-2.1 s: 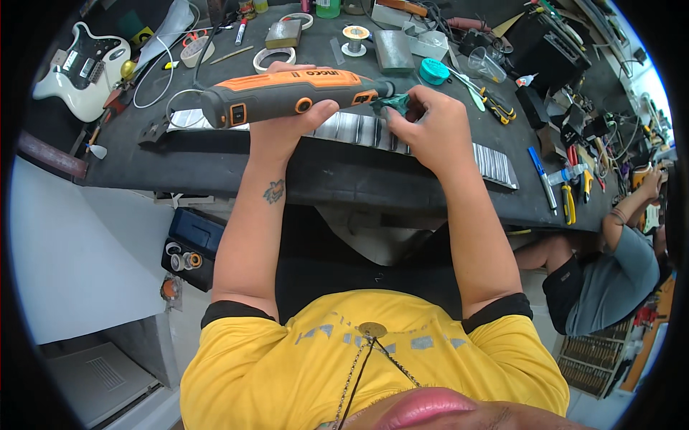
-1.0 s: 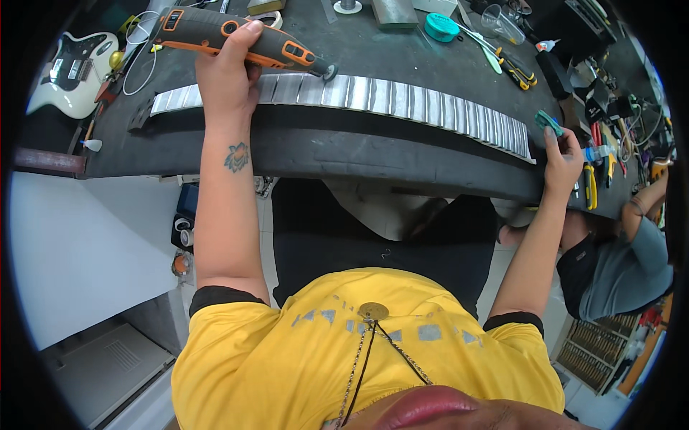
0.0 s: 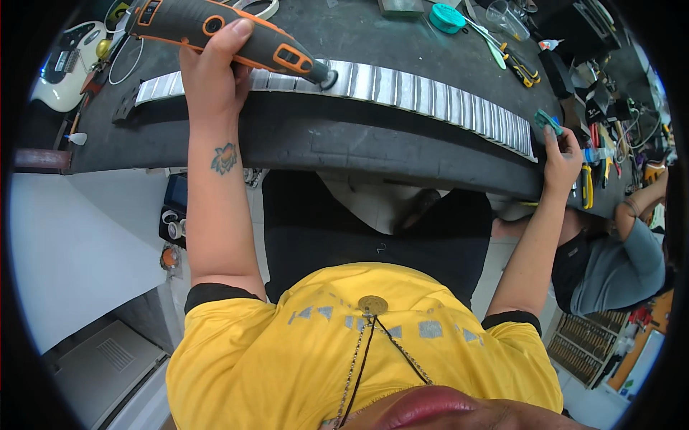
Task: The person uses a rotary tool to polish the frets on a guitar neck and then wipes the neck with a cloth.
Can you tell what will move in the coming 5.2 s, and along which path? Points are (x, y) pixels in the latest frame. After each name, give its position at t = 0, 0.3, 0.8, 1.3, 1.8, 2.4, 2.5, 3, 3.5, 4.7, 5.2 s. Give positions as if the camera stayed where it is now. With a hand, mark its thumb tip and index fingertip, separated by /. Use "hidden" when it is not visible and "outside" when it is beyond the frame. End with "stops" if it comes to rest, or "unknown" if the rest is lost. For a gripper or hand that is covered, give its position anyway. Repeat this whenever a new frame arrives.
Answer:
orange and grey rotary tool: (226, 31) (224, 32) (225, 36) (234, 21) (216, 21) (213, 23) (213, 26) (208, 34) (207, 43) (245, 104) (246, 102)
green polishing compound block: (549, 121) (549, 121) (548, 122) (547, 121) (548, 122) (546, 121) (546, 122) (546, 121) (547, 121) (405, 79) (412, 76)
left hand: (241, 22)/(237, 26) (241, 26)/(236, 30) (240, 26)/(235, 24) (248, 5)/(242, 7) (214, 7)/(215, 13) (214, 9)/(210, 10) (214, 11)/(211, 12) (206, 23)/(210, 28) (204, 32)/(224, 30) (324, 106)/(257, 46) (321, 106)/(265, 48)
right hand: (547, 126)/(549, 129) (546, 126)/(549, 130) (546, 126)/(548, 129) (546, 125)/(549, 128) (545, 127)/(548, 130) (545, 126)/(547, 130) (545, 126)/(547, 130) (545, 126)/(548, 131) (545, 127)/(547, 130) (404, 96)/(428, 85) (415, 92)/(433, 79)

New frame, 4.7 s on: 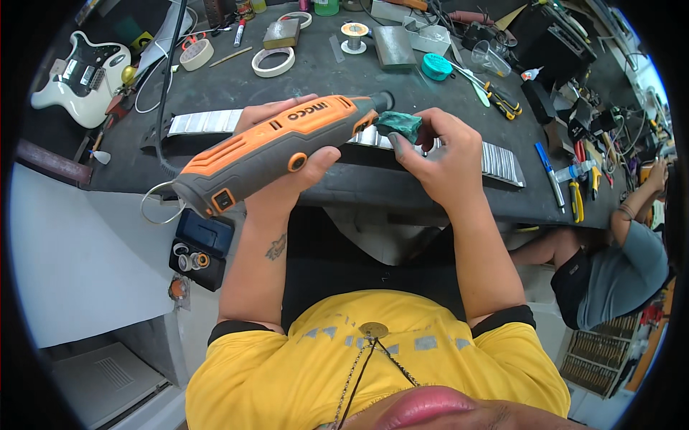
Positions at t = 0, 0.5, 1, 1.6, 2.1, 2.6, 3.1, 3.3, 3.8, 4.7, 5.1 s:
orange and grey rotary tool: (280, 145) (279, 144) (199, 97) (231, 72) (224, 76) (226, 81) (226, 89) (226, 92) (233, 79) (207, 85) (205, 86)
green polishing compound block: (399, 126) (405, 123) (496, 123) (535, 144) stops
left hand: (339, 149)/(288, 101) (336, 149)/(293, 103) (203, 88)/(202, 83) (233, 58)/(231, 61) (215, 70)/(218, 73) (222, 69)/(223, 69) (219, 79)/(222, 84) (219, 78)/(222, 84) (232, 64)/(235, 72) (207, 71)/(203, 77) (206, 72)/(205, 78)
right hand: (399, 140)/(418, 129) (408, 136)/(422, 124) (493, 133)/(502, 131) (535, 147)/(536, 150) stops

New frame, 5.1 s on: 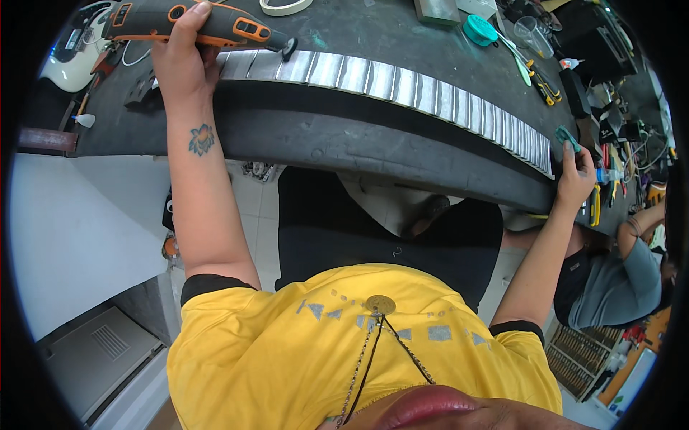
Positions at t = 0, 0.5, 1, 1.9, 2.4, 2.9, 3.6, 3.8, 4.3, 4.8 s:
orange and grey rotary tool: (198, 24) (196, 30) (190, 35) (202, 19) (160, 19) (135, 25) (260, 54) (305, 109) (332, 135) (320, 131)
green polishing compound block: (568, 139) (569, 141) (569, 139) (569, 140) (499, 161) (395, 129) (484, 124) (447, 133) (443, 135) (449, 132)
guitar neck with taped fretboard: (394, 83) (394, 83) (394, 83) (394, 83) (394, 83) (371, 78) (477, 103) stops
left hand: (200, 7)/(198, 15) (191, 15)/(197, 24) (181, 31)/(192, 33) (205, 1)/(206, 7) (144, 12)/(162, 7) (114, 19)/(135, 11) (253, 71)/(254, 21) (342, 124)/(308, 62) (377, 159)/(354, 95) (367, 153)/(338, 89)
right hand: (568, 142)/(567, 145) (567, 143)/(567, 145) (568, 143)/(568, 147) (569, 142)/(568, 146) (509, 180)/(515, 149) (413, 142)/(403, 107) (493, 146)/(500, 129) (442, 146)/(459, 139) (434, 147)/(451, 137) (441, 147)/(458, 139)

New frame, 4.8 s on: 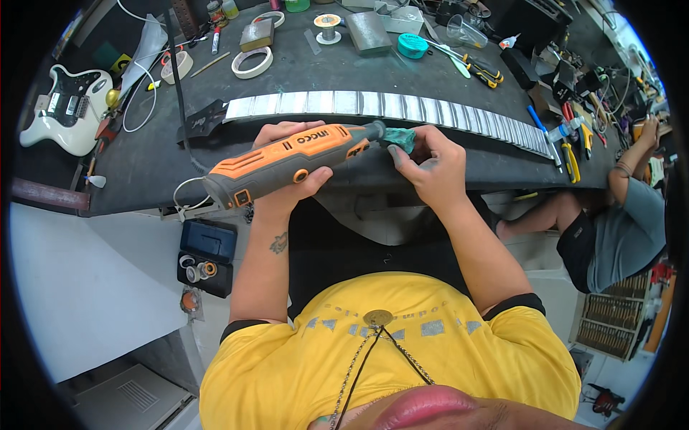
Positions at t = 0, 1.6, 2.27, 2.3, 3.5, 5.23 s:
orange and grey rotary tool: (293, 160) (269, 57) (268, 57) (267, 58) (253, 55) (239, 71)
left hand: (331, 169)/(299, 127) (271, 39)/(263, 41) (278, 45)/(276, 49) (277, 47)/(276, 50) (259, 45)/(254, 46) (238, 61)/(241, 62)

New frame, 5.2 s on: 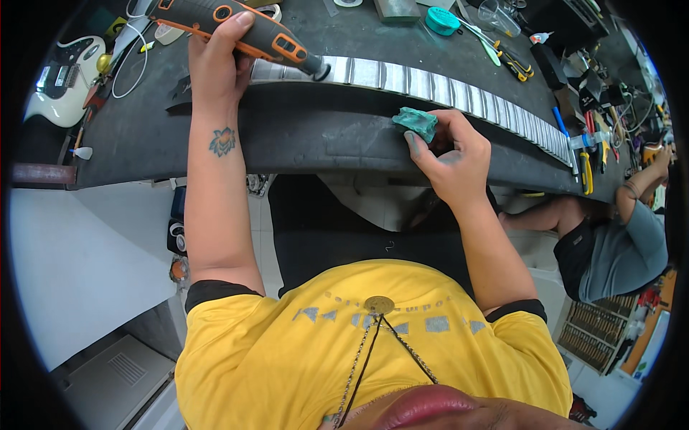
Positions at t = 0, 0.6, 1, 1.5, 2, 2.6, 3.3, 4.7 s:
orange and grey rotary tool: (239, 28) (240, 21) (226, 37) (314, 141) (245, 98) (213, 26) (217, 28) (209, 36)
left hand: (238, 17)/(242, 18) (242, 10)/(244, 11) (252, 29)/(243, 19) (359, 151)/(322, 97) (246, 93)/(236, 66) (208, 11)/(213, 25) (211, 9)/(217, 24) (193, 29)/(216, 40)

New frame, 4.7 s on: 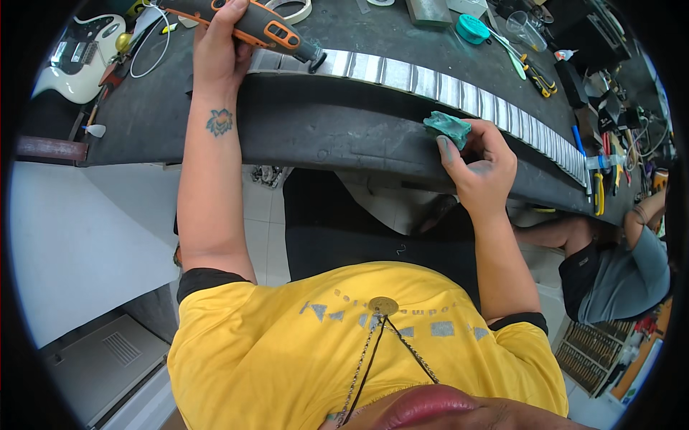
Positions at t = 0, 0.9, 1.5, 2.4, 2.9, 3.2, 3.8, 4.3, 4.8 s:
orange and grey rotary tool: (242, 18) (242, 10) (220, 19) (221, 19) (219, 29) (214, 29) (214, 32) (219, 25) (219, 25)
left hand: (226, 10)/(249, 23) outside/(242, 6) (211, 2)/(219, 15) outside/(221, 4) (206, 8)/(218, 26) (204, 10)/(219, 29) (202, 12)/(225, 28) (210, 6)/(220, 18) (210, 3)/(218, 16)

